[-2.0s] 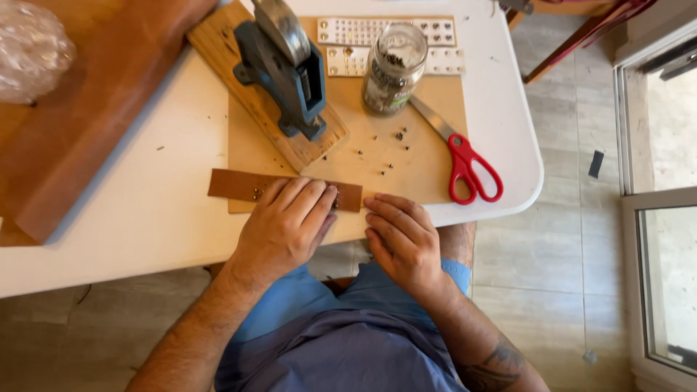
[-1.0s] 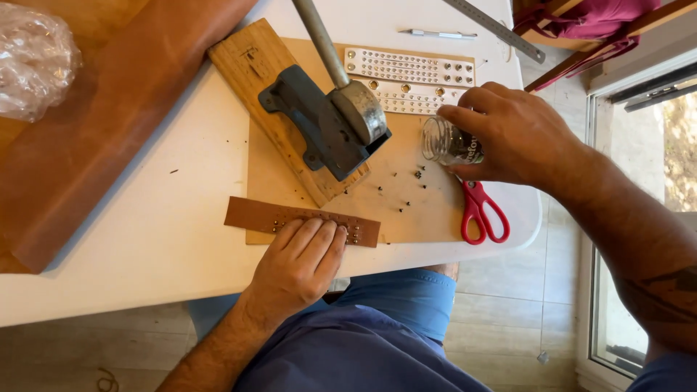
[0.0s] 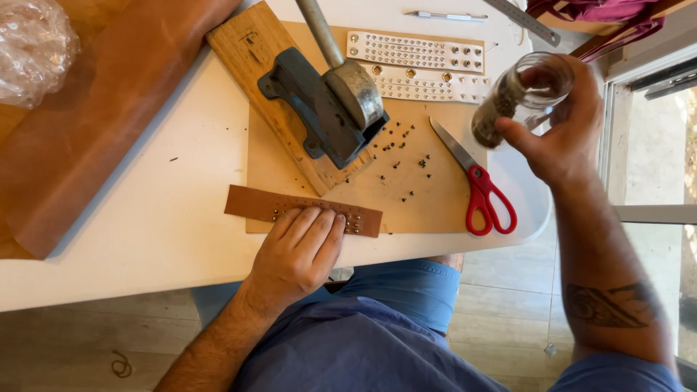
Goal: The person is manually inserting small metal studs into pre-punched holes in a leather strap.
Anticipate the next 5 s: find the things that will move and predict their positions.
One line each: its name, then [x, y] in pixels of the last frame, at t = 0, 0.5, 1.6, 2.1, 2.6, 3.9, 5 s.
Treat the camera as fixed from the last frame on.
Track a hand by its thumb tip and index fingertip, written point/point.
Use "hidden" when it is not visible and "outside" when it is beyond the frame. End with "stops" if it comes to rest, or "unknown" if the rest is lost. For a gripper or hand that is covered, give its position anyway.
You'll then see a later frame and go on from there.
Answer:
glass jar of metal studs: [519, 99] [502, 105] [482, 133] stops
left hand: [338, 227]/[340, 220] [345, 228]/[344, 217] [322, 224]/[322, 214] [343, 238]/[341, 225] [345, 238]/[344, 224] [344, 235]/[346, 224] [337, 217]/[345, 218]
right hand: [499, 116]/[544, 65] [478, 138]/[547, 70] [435, 140]/[431, 151] [413, 149]/[413, 159] [343, 217]/[355, 217] [366, 221]/[376, 228] [421, 158]/[421, 171]

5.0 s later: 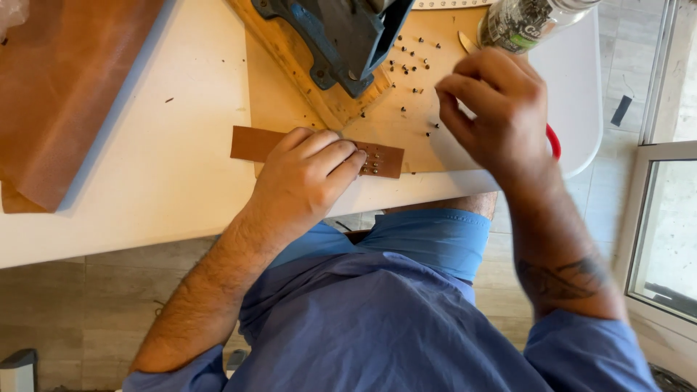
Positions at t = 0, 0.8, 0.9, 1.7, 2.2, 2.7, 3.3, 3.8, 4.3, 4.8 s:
brown studded leather strap: [317, 150] [348, 149] [353, 154] [345, 158] [356, 168] [372, 181] [349, 167] [347, 173] stops
small metal stud: hidden [381, 182] [369, 174] [360, 166] hidden hidden hidden hidden hidden hidden
left hand: [350, 154]/[359, 154] [345, 143]/[369, 127] [348, 151]/[372, 135] [359, 161]/[361, 142] [362, 164]/[369, 153] [366, 166]/[371, 155] [347, 152]/[347, 157] [345, 161]/[339, 164] [357, 165]/[343, 171] [362, 172]/[345, 173]
right hand: [446, 76]/[447, 91] [381, 177]/[383, 179] [372, 166]/[374, 170] [360, 163]/[366, 165] [363, 166]/[367, 158] [368, 158]/[378, 165] [422, 54]/[426, 68] [420, 66]/[418, 78] [353, 168]/[351, 166] [349, 165]/[350, 169]

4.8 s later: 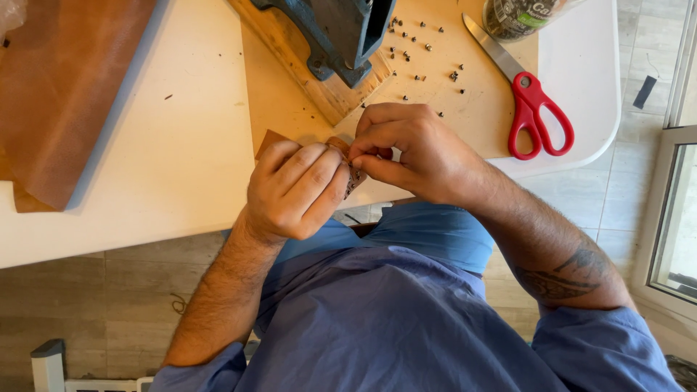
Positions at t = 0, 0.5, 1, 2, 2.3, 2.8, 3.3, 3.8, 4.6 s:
brown studded leather strap: [346, 167] [349, 168] [350, 161] [301, 174] [309, 173] [328, 182] [336, 181] [344, 196] [349, 214]
left hand: [363, 165]/[345, 166] [351, 164]/[359, 170] [342, 145]/[340, 156] [318, 156]/[301, 146] [313, 161]/[296, 148] [325, 166]/[314, 153] [320, 167]/[322, 152] [323, 170]/[337, 168] [307, 177]/[349, 192]
right hand: [350, 158]/[351, 162] [354, 164]/[355, 167] [424, 48]/[425, 43] [371, 142]/[369, 143] [340, 165]/[341, 167] [331, 157]/[340, 165] [336, 154]/[341, 166] [345, 163]/[341, 157] [355, 173]/[352, 182]

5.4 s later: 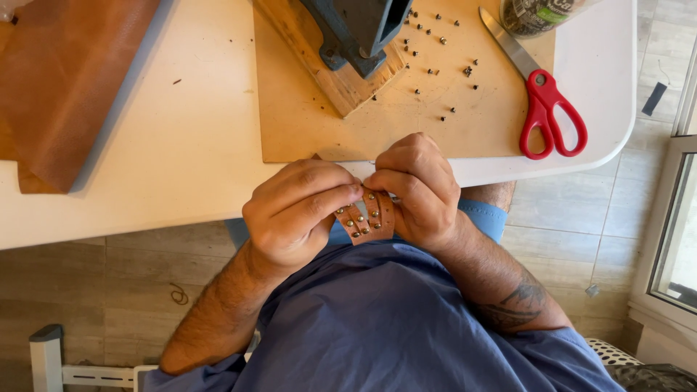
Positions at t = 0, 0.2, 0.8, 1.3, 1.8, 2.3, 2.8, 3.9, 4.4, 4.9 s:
brown studded leather strap: [365, 213] [366, 212] [320, 139] [319, 143] [317, 135] [316, 129] [314, 129] [318, 133] [305, 135] [304, 138]
left hand: [344, 174]/[361, 197] [345, 172]/[359, 183] [324, 130]/[316, 125] [299, 127]/[316, 129] [297, 138]/[299, 106] [331, 153]/[304, 114] [328, 153]/[313, 131] [330, 158]/[325, 140] [303, 151]/[287, 137] [307, 157]/[289, 139]
right hand: [364, 181]/[368, 183] [370, 179]/[364, 178] [428, 62]/[420, 60] [414, 44]/[416, 48] [345, 152]/[348, 157] [342, 151]/[345, 152] [340, 155]/[347, 145] [337, 151]/[347, 147] [442, 56]/[436, 66] [454, 50]/[448, 71]

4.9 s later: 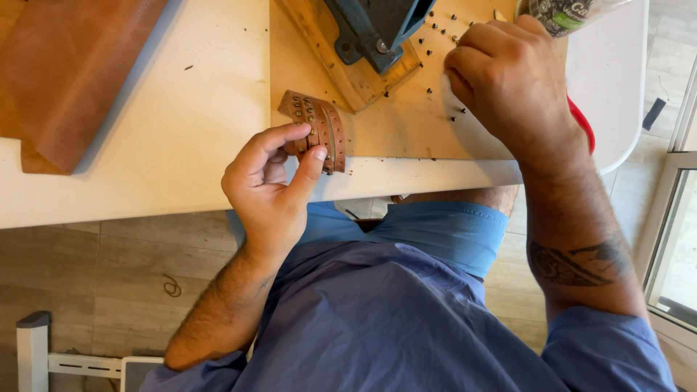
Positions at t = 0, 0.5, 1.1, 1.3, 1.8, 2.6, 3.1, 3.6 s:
brown studded leather strap: [318, 128] [356, 149] [353, 146] [352, 146] [355, 137] [358, 133] stops
left hand: [320, 148]/[303, 129] [360, 165]/[347, 148] [357, 157]/[346, 149] [355, 157]/[343, 149] [356, 159]/[350, 148] [354, 158]/[367, 145] [353, 152]/[367, 137] [348, 154]/[356, 148]
right hand: [469, 51]/[462, 71] [371, 153]/[370, 149] [370, 160]/[368, 154] [374, 167]/[368, 158] [365, 166]/[367, 154] [362, 166]/[363, 153] [353, 157]/[361, 144] [358, 159]/[357, 150]

